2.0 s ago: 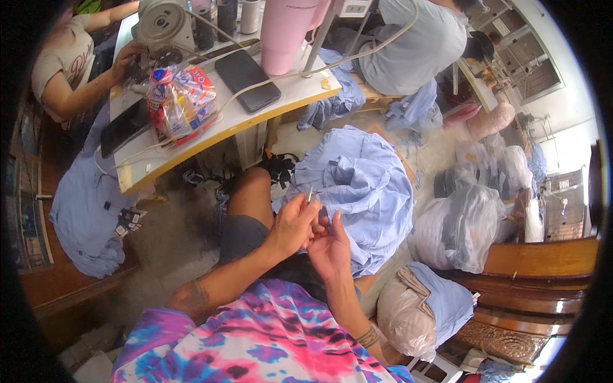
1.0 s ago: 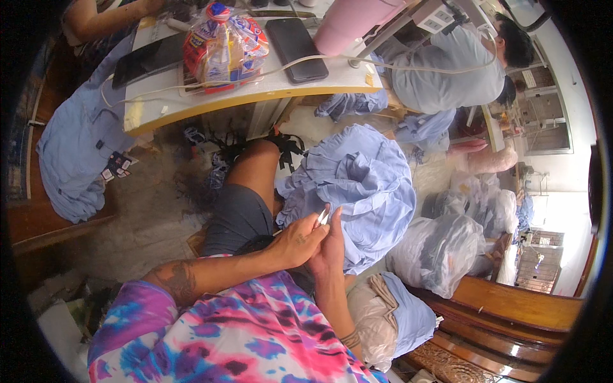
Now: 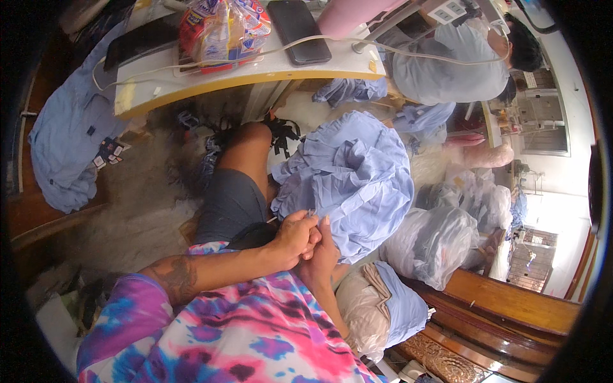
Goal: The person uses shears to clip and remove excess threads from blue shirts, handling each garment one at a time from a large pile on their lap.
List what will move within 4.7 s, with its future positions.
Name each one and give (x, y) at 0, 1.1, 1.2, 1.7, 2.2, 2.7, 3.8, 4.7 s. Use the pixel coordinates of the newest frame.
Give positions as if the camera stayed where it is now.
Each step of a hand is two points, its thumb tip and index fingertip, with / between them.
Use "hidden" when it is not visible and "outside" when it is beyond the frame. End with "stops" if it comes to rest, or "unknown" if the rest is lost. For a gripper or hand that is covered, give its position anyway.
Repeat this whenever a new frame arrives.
red-handled thread snips: (310, 215) (325, 204) (323, 208) (321, 199) (320, 200) (320, 197) (305, 165) (318, 200)
light blue shirt with hang tag: (339, 186) (345, 180) (345, 180) (344, 178) (345, 180) (347, 180) (352, 189) (350, 187)
left hand: (316, 215)/(315, 223) (328, 214)/(328, 201) (326, 216)/(326, 200) (324, 208)/(322, 192) (324, 209)/(327, 196) (325, 206)/(329, 193) (315, 178)/(315, 179) (323, 208)/(316, 214)
right hand: (330, 220)/(316, 236) (352, 209)/(322, 207) (349, 202)/(322, 202) (338, 194)/(327, 201) (340, 195)/(328, 201) (337, 194)/(326, 199) (333, 217)/(330, 211) (331, 203)/(324, 198)

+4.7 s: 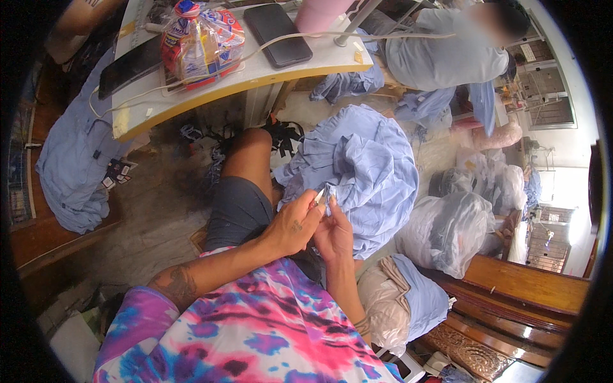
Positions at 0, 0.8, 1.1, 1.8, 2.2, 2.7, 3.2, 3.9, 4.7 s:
red-handled thread snips: (317, 198) (317, 157) (381, 148) (412, 148) (328, 174) (361, 86) (315, 70) (333, 68) (354, 66)
light blue shirt with hang tag: (351, 182) (355, 193) (372, 202) (376, 199) (372, 185) (366, 188) (359, 190) (369, 197) (396, 218)
black smartphone in a gray case: (278, 35) (278, 35) (278, 35) (278, 35) (278, 35) (278, 35) (266, 32) (283, 39) (283, 39)
left hand: (323, 206)/(317, 212) (322, 172)/(319, 169) (375, 154)/(368, 149) (391, 153)/(386, 151) (327, 170)/(320, 170) (330, 88)/(334, 72) (293, 83)/(291, 66) (337, 89)/(350, 72) (374, 195)/(386, 184)
right hand: (333, 200)/(326, 195) (333, 214)/(333, 207) (432, 187)/(412, 179) (372, 237)/(375, 236) (386, 201)/(401, 204) (357, 220)/(366, 220) (369, 216)/(359, 220) (364, 227)/(368, 226) (409, 243)/(415, 235)

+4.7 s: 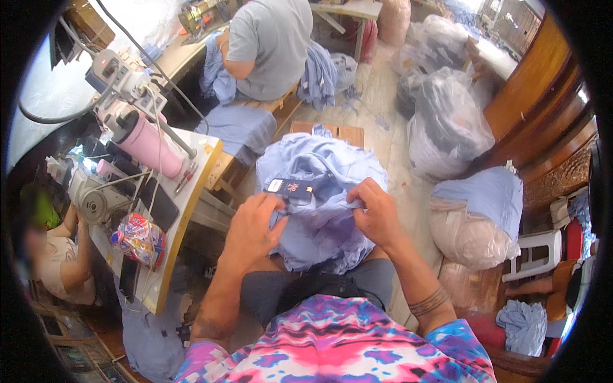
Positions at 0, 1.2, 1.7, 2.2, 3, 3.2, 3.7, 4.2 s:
left hand: (284, 216)/(282, 202) (333, 255)/(334, 240) (325, 245)/(327, 237) (318, 240)/(320, 230) (315, 236)/(319, 230) stops
right hand: (359, 206)/(352, 199) (344, 221)/(337, 223) (336, 218)/(336, 218) (332, 235)/(330, 228) (332, 232)/(330, 225) (329, 234)/(327, 225) (335, 231)/(330, 225) (331, 235)/(331, 225)

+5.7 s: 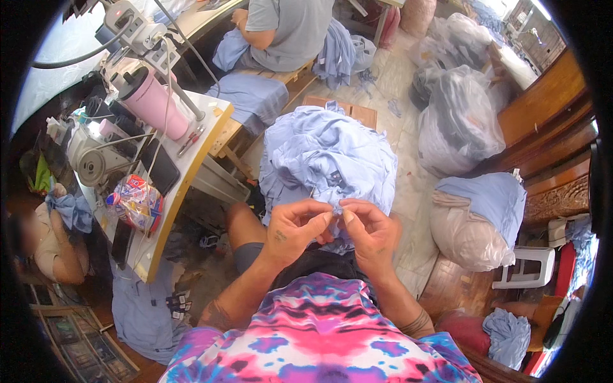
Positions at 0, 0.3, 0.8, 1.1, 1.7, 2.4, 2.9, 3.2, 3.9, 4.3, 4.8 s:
red-handled thread snips: (191, 140) (191, 140) (191, 140) (191, 140) (191, 140) (202, 131) (267, 222) (294, 229) (289, 225) (289, 220) (259, 214)
light blue shirt with hang tag: (329, 178) (327, 179) (325, 180) (325, 179) (328, 180) (309, 181) stops
left hand: (327, 215)/(333, 211) (329, 218)/(334, 213) (329, 221)/(331, 225) (326, 225)/(327, 230) (319, 225)/(322, 239) (207, 147)/(201, 137) (280, 228)/(281, 197) (306, 238)/(305, 212) (298, 235)/(298, 210) (293, 231)/(295, 211) (289, 219)/(283, 199)
right hand: (345, 217)/(343, 208) (341, 216)/(342, 211) (340, 214)/(336, 216) (341, 217)/(337, 218) (331, 227)/(329, 234) (318, 191)/(308, 199) (335, 198)/(323, 206) (326, 206)/(312, 204) (319, 209)/(309, 203) (312, 213)/(310, 206) (305, 220)/(303, 217)

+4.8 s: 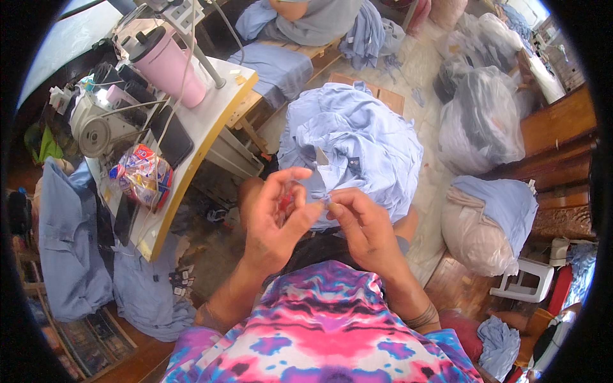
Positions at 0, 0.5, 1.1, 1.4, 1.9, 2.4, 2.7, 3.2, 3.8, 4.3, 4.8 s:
red-handled thread snips: (286, 199) (291, 188) (289, 210) (289, 196) (302, 179) (299, 225) (309, 223) (307, 221) (300, 219) (300, 218) (295, 215)
light blue shirt with hang tag: (348, 163) (344, 162) (338, 159) (340, 159) (345, 158) (341, 158) (336, 158) stops
left hand: (320, 208)/(314, 184) (313, 191)/(319, 197) (307, 208)/(310, 196) (316, 191)/(315, 188) (318, 193)/(325, 195) (324, 228)/(335, 209) (332, 230)/(335, 207) (332, 229)/(331, 210) (327, 225)/(327, 207) (326, 226)/(327, 207) (314, 221)/(324, 206)
right hand: (335, 209)/(332, 205) (343, 209)/(334, 210) (332, 194)/(324, 187) (332, 196)/(325, 192) (353, 203)/(340, 203) (356, 193)/(345, 185) (348, 195)/(340, 184) (342, 195)/(335, 183) (337, 195)/(331, 184) (336, 192)/(328, 182) (331, 197)/(324, 186)

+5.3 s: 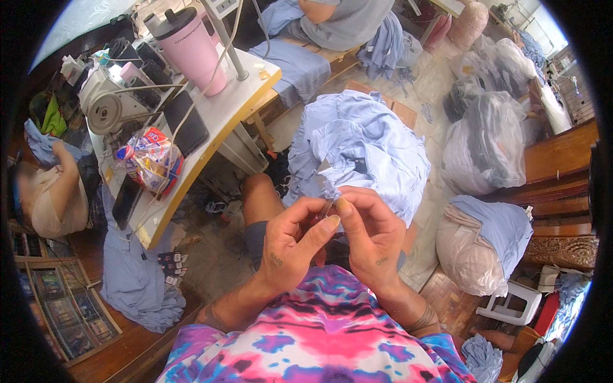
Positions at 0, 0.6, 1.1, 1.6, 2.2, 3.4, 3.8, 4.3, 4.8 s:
red-handled thread snips: (317, 216) (307, 220) (318, 188) (341, 202) (342, 204) (342, 232) (335, 233) (327, 230) (322, 204)
light blue shirt with hang tag: (353, 166) (359, 167) (369, 171) (379, 176) (379, 178) (372, 169) (368, 170) (362, 170) (360, 171)
left hand: (331, 221)/(335, 211) (326, 223)/(326, 214) (348, 192)/(343, 199) (364, 208)/(363, 216) (370, 213)/(369, 217) (358, 240)/(358, 223) (351, 238)/(351, 224) (345, 237)/(344, 228) (351, 213)/(352, 213)
right hand: (341, 209)/(339, 199) (343, 206)/(341, 197) (367, 211)/(363, 210) (377, 227)/(375, 222) (400, 222)/(381, 230) (387, 218)/(366, 226) (378, 223)/(364, 228) (366, 222)/(362, 221) (371, 221)/(363, 226)

